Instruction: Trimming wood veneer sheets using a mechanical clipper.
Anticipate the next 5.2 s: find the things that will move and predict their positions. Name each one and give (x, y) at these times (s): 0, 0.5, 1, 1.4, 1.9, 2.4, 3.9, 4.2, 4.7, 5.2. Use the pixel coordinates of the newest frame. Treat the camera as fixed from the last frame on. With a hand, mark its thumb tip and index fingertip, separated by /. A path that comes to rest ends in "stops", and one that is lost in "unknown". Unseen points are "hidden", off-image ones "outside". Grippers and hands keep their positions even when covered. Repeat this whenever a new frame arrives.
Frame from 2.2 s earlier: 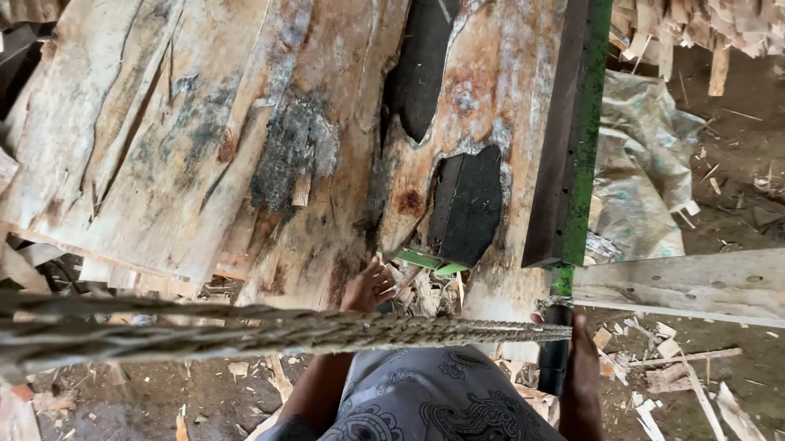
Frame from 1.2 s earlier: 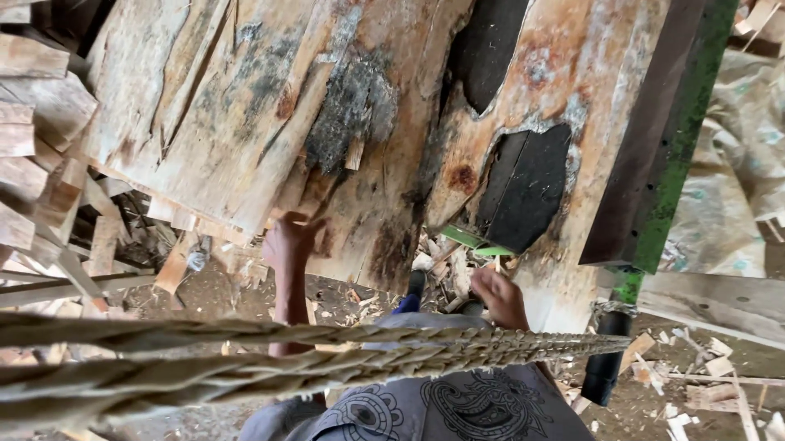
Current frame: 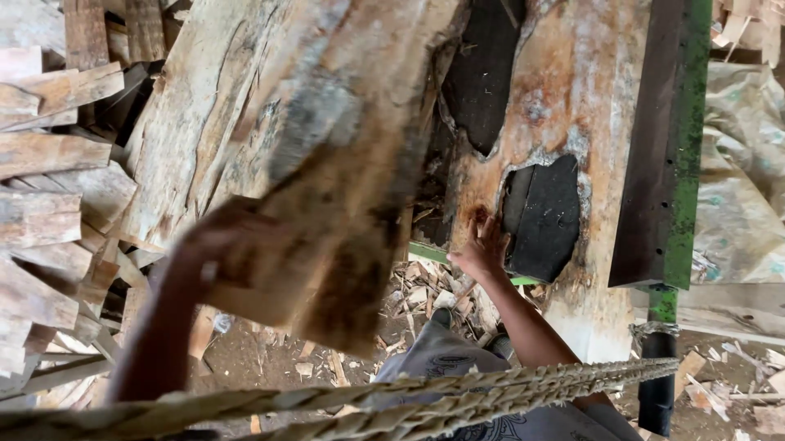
green clipper blade arm with black handle: (669, 178) (669, 178) (669, 178) (656, 169) (633, 174) (649, 178) (695, 188) (622, 182) (688, 183) (693, 179)
veneer sheet with holes and a reddish knot: (546, 129) (546, 129) (546, 129) (546, 129) (550, 121) (535, 120) (539, 93) (534, 90) (533, 98) (527, 93)
large veneer sheet with a gray-black patch: (331, 129) (197, 178) (234, 174) stops
braided rope: (405, 402) (405, 402) (405, 402) (405, 402) (405, 402) (405, 402) (565, 423) (332, 351) (403, 356) (376, 352)
left hand: (347, 270)/(346, 265) (364, 301)/(362, 293) (464, 325)/(473, 318) (460, 261)/(464, 263) (490, 240)/(492, 232) (451, 209)/(440, 193) (527, 259)/(523, 253) (524, 260)/(516, 261) (499, 277)/(488, 269) (567, 216)/(543, 181)
right hand: (446, 254)/(477, 212) (449, 260)/(481, 214) (558, 330)/(585, 309) (606, 332)/(609, 317) (621, 328)/(601, 320) (621, 332)/(609, 317) (648, 376)/(665, 339) (558, 341)/(579, 328) (627, 359)/(639, 328) (626, 359)/(638, 330)

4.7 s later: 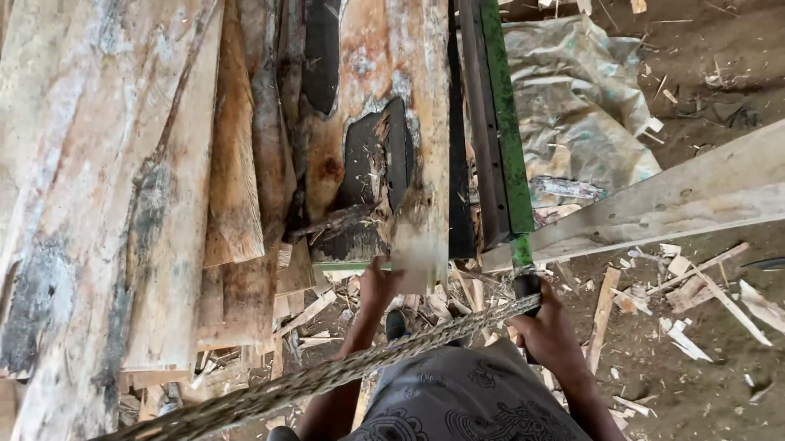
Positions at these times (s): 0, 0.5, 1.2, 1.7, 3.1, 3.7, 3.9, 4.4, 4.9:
veneer sheet with holes and a reddish knot: (386, 92) (387, 86) (388, 93) (386, 109) (339, 133) (369, 131) (362, 111) (390, 118) (416, 124)
braided rope: (325, 374) (292, 377) (307, 364) (280, 377) (306, 386) (273, 377) (273, 378) (310, 378) (366, 380)
left hand: (407, 267)/(397, 261) (454, 192)/(425, 165) (444, 171)/(440, 170) (380, 62)/(396, 66) (315, 205)/(332, 223) (322, 217)/(321, 208) (341, 201)/(346, 170) (364, 198)/(361, 165) (380, 195)/(374, 178)
right hand: (513, 314)/(521, 282) (509, 315)/(517, 285) (496, 324)/(510, 298) (490, 325)/(507, 298) (510, 324)/(516, 302) (516, 322)/(525, 294) (519, 317)/(526, 291) (521, 320)/(527, 287) (508, 317)/(522, 286)

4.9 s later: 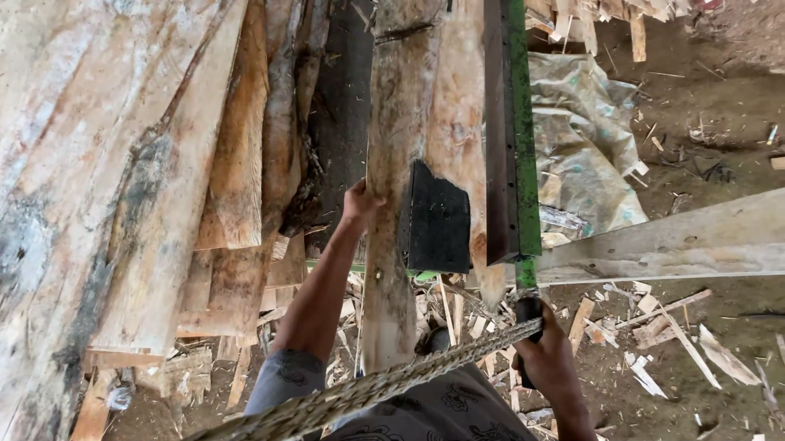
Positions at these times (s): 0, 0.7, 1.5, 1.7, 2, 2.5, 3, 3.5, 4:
green clipper blade arm with black handle: (515, 159) (529, 165) (510, 167) (513, 164) (512, 169) (526, 175) (528, 173) (533, 169) (507, 172)
veneer sheet with holes and a reddish knot: (423, 129) (415, 130) (416, 131) (418, 128) (408, 120) (392, 121) (348, 164) (354, 151) (339, 158)
braided rope: (374, 390) (462, 391) (423, 392) (411, 388) (383, 392) (346, 410) (415, 400) (432, 400) (401, 420)
left hand: (382, 198)/(377, 179) (381, 194)/(373, 175) (387, 165)/(382, 165) (388, 159)/(385, 156) (381, 144)/(374, 144) (360, 139)/(349, 141) (229, 176)/(228, 162) (387, 219)/(394, 226) (359, 199)/(357, 197)
right hand: (513, 330)/(526, 300) (532, 313)/(540, 296) (502, 334)/(516, 312) (506, 328)/(518, 308) (513, 338)/(522, 310) (511, 317)/(525, 309) (520, 319)/(536, 299) stops

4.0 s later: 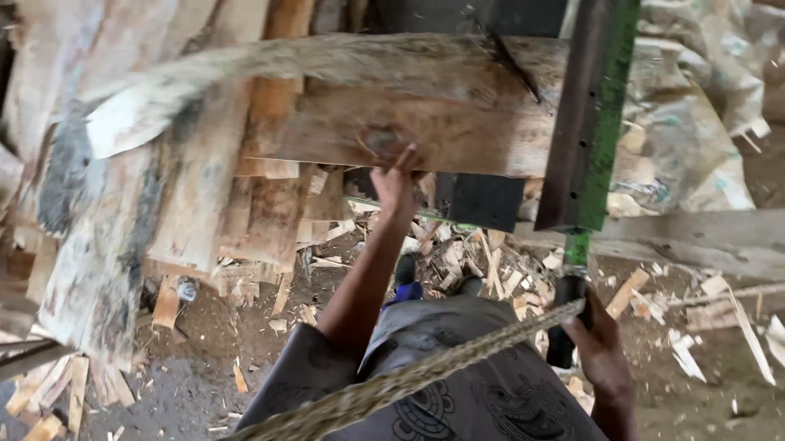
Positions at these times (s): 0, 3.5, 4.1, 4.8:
green clipper blade arm with black handle: (589, 141) (637, 131) stops
veneer sheet with holes and a reddish knot: (399, 104) (508, 80) (522, 84) (499, 94)
braided rope: (417, 377) (420, 400) stops
right hand: (566, 313)/(563, 295) (496, 248)/(489, 241) (500, 232)/(508, 219) (534, 243)/(545, 232)

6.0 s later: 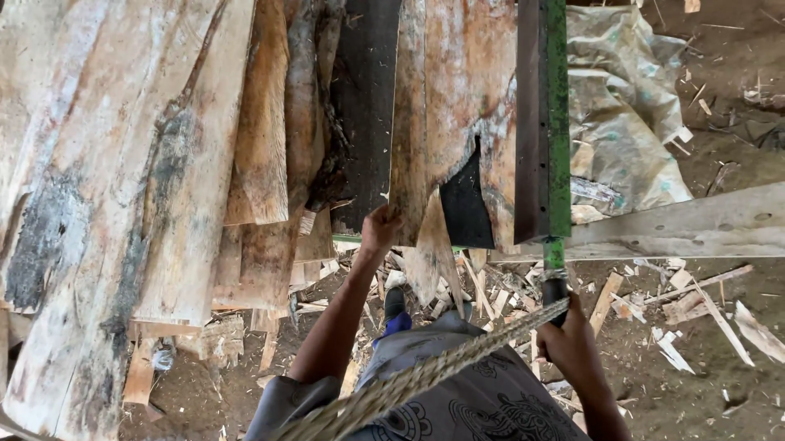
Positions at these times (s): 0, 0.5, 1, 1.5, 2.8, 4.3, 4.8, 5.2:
green clipper blade arm with black handle: (547, 147) (528, 144) (544, 143) (545, 141) (558, 149) (581, 153) (530, 149) (553, 137)
veneer sheet with holes and a reddish knot: (448, 104) (448, 91) (441, 100) (433, 96) (290, 121) (322, 139) (308, 132) (320, 130)
braided rope: (423, 374) (311, 362) (410, 379) (293, 387) (432, 401) (513, 399) (314, 383) (292, 400)
left hand: (402, 218)/(400, 210) (404, 210)/(400, 200) (399, 174)/(392, 172) (392, 182)/(387, 172) (417, 187)/(408, 177) (363, 175)/(357, 175) (366, 175)/(357, 173) (370, 169)/(363, 164)
right hand: (542, 324)/(555, 294) (510, 310)/(523, 285) (536, 322)/(543, 294) (537, 324)/(544, 302) (543, 312)/(554, 299) (585, 304)/(587, 287) (521, 302)/(532, 280) (545, 314)/(555, 289)

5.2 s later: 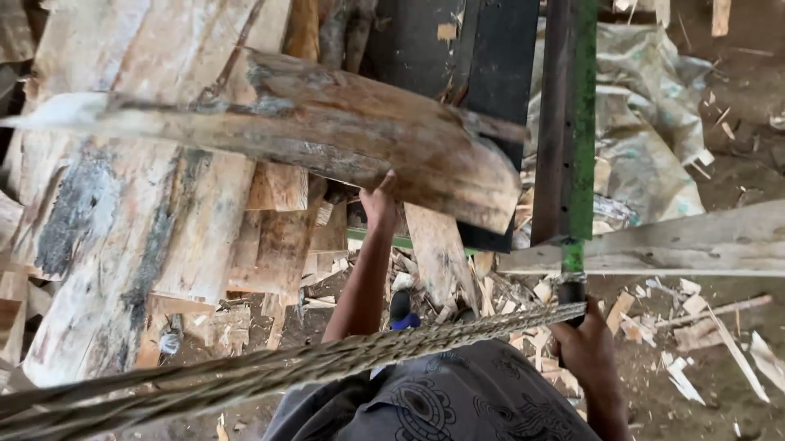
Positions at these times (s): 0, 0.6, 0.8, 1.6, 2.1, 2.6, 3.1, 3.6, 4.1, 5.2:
green clipper blade arm with black handle: (572, 147) (562, 146) (561, 149) (569, 140) (571, 143) (563, 138) (562, 148) (567, 149) (567, 166) (563, 158)
veneer sheet with holes and a reddish knot: (343, 129) (452, 127) (452, 168) (366, 106) (325, 169) (308, 165) (283, 182) (262, 157) (316, 152) (334, 148)
braided rope: (307, 365) (298, 345) (300, 351) (298, 319) (288, 314) (288, 311) (293, 325) (307, 367) (349, 377) (301, 360)
left hand: (388, 169)/(382, 165) (415, 144)/(417, 140) (414, 187)/(411, 189) (326, 131)/(336, 116) (226, 147)/(224, 129) (328, 209)/(345, 205) (315, 218)/(320, 213) (289, 209)/(293, 198) (299, 192)/(290, 179) (333, 187)/(336, 181)
right hand: (553, 322)/(565, 299) (538, 320)/(550, 301) (539, 322)/(550, 304) (539, 320)/(557, 301) (542, 319)/(557, 300) (535, 318)/(553, 300) (534, 321)/(549, 302) (544, 323)/(559, 300) (552, 321)/(567, 294) (549, 317)/(556, 296)

